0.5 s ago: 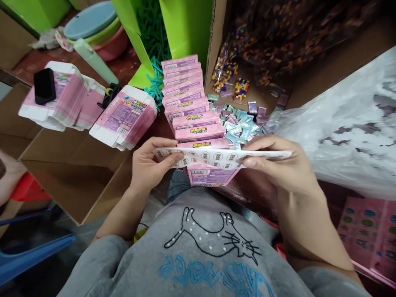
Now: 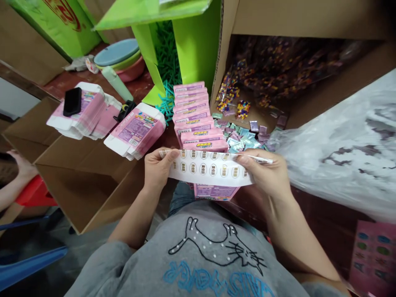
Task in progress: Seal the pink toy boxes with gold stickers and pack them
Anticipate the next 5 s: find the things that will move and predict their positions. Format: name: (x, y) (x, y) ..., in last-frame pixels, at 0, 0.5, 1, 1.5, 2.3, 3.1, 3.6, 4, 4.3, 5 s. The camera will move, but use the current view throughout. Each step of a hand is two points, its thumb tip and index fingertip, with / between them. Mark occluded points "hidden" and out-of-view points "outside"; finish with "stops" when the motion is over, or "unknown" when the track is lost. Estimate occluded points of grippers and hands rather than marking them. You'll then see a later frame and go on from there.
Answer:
gold sticker sheet: (210, 167) (213, 168) (206, 176) (198, 200) (192, 188) (193, 175) (194, 165) (194, 163) (195, 156) (193, 146)
left hand: (181, 151)/(176, 156) (177, 156)/(171, 155) (169, 163)/(165, 162) (178, 192)/(175, 189) (167, 175)/(161, 175) (167, 158)/(162, 159) (169, 149)/(166, 150) (167, 147)/(164, 149) (169, 142)/(166, 143) (169, 135)/(167, 137)
right hand: (236, 158)/(237, 160) (243, 162)/(248, 162) (251, 170)/(245, 168) (226, 178)/(222, 177) (210, 163)/(210, 165) (206, 148)/(206, 149) (204, 153)/(200, 152) (203, 135)/(205, 134) (199, 137)/(195, 135) (196, 123)/(198, 124)

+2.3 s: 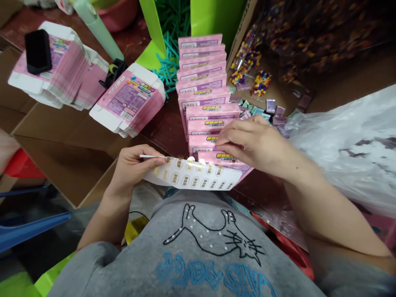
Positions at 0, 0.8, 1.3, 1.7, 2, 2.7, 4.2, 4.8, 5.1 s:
gold sticker sheet: (195, 175) (196, 161) (200, 150) (199, 146) (201, 139) (199, 126) (213, 116) (217, 117) (219, 126)
left hand: (166, 159)/(159, 159) (166, 138)/(159, 139) (169, 127)/(165, 128) (166, 125)/(162, 127) (169, 118)/(165, 120) (170, 109)/(167, 111) (186, 81)/(187, 92) (187, 79)/(188, 93) (191, 86)/(191, 98)
right hand: (220, 148)/(218, 150) (216, 129)/(216, 131) (215, 136)/(210, 134) (213, 111)/(216, 110) (209, 113)/(203, 111) (205, 95)/(207, 97) (196, 69)/(196, 66) (198, 39)/(202, 49) (196, 69)/(197, 56)

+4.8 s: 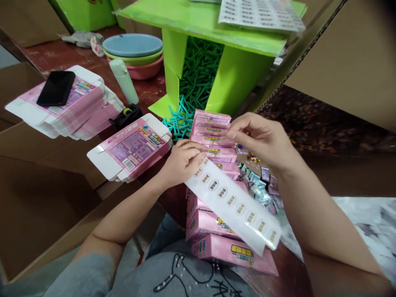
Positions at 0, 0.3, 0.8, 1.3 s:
gold sticker sheet: (232, 202) (235, 214) (231, 213) (229, 175)
left hand: (204, 154)/(202, 164) (207, 161)/(205, 169) (209, 158)/(207, 166) (210, 133)/(201, 148)
right hand: (225, 138)/(225, 141) (211, 142)/(213, 133) (214, 133)/(215, 132) (211, 137)/(208, 135)

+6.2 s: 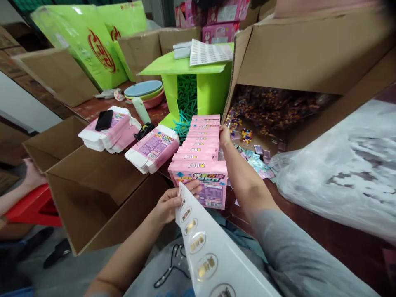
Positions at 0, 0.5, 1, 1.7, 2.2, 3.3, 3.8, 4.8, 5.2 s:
gold sticker sheet: (213, 252) (237, 255) (192, 180) (183, 151) (201, 172) (218, 170) (216, 171) (217, 179) (215, 181)
pink toy box: (200, 181) (217, 190) stops
pink toy box: (195, 158) (207, 157) stops
pink toy box: (197, 151) (213, 155) stops
pink toy box: (200, 145) (209, 148) stops
pink toy box: (205, 118) (197, 112) stops
left hand: (181, 200)/(189, 195) (200, 206)/(210, 202) (157, 178)/(165, 170) (162, 170)/(166, 165) (167, 163)/(168, 162) (190, 153)/(184, 160) (199, 163)/(196, 163) (189, 162)/(182, 169) (186, 170)/(181, 174)
right hand: (210, 116)/(211, 126) (208, 161)/(198, 139) (259, 144)/(233, 127) (208, 147)/(204, 127) (213, 122)/(200, 122) (243, 151)/(247, 163) (232, 167)/(233, 159) (233, 163)/(237, 166) (237, 165)/(236, 164)

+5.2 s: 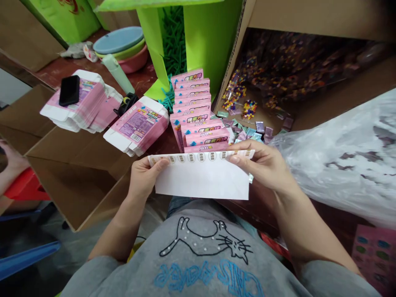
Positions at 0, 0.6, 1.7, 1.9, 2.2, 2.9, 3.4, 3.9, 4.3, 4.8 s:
gold sticker sheet: (202, 174) (191, 205) (187, 178) (187, 175) (187, 166) (192, 163) (190, 160) (188, 149) (187, 149) (191, 136)
left hand: (170, 160)/(164, 163) (169, 194)/(167, 195) (167, 164)/(163, 166) (166, 160)/(163, 163) (168, 151)/(165, 155) (169, 144)/(167, 149) (168, 140)/(167, 145) (169, 132)/(169, 137) (166, 130)/(166, 136) (173, 124)/(172, 126)
right hand: (230, 156)/(229, 153) (223, 172)/(225, 172) (205, 152)/(204, 151) (207, 152)/(208, 150) (213, 154)/(211, 155) (204, 142)/(199, 140) (201, 125)/(202, 124) (192, 123)/(192, 126) (191, 114)/(193, 114) (188, 102)/(188, 105)

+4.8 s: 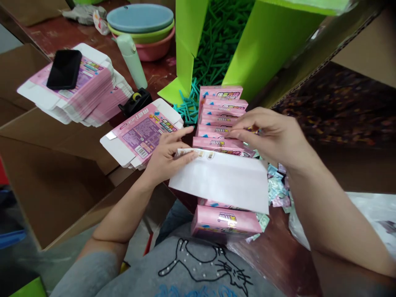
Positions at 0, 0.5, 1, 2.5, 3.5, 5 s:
gold sticker sheet: (220, 179) (221, 183) (230, 183) (233, 160) (237, 149) (232, 125)
left hand: (198, 156)/(195, 156) (197, 153)/(196, 157) (207, 146)/(203, 154) (212, 119)/(207, 125) (211, 110)/(207, 118) (211, 104)/(210, 109)
right hand: (229, 136)/(227, 139) (223, 131)/(222, 131) (230, 123)/(231, 125) (225, 111)/(226, 108) (232, 94)/(233, 98) (216, 99)/(224, 105)

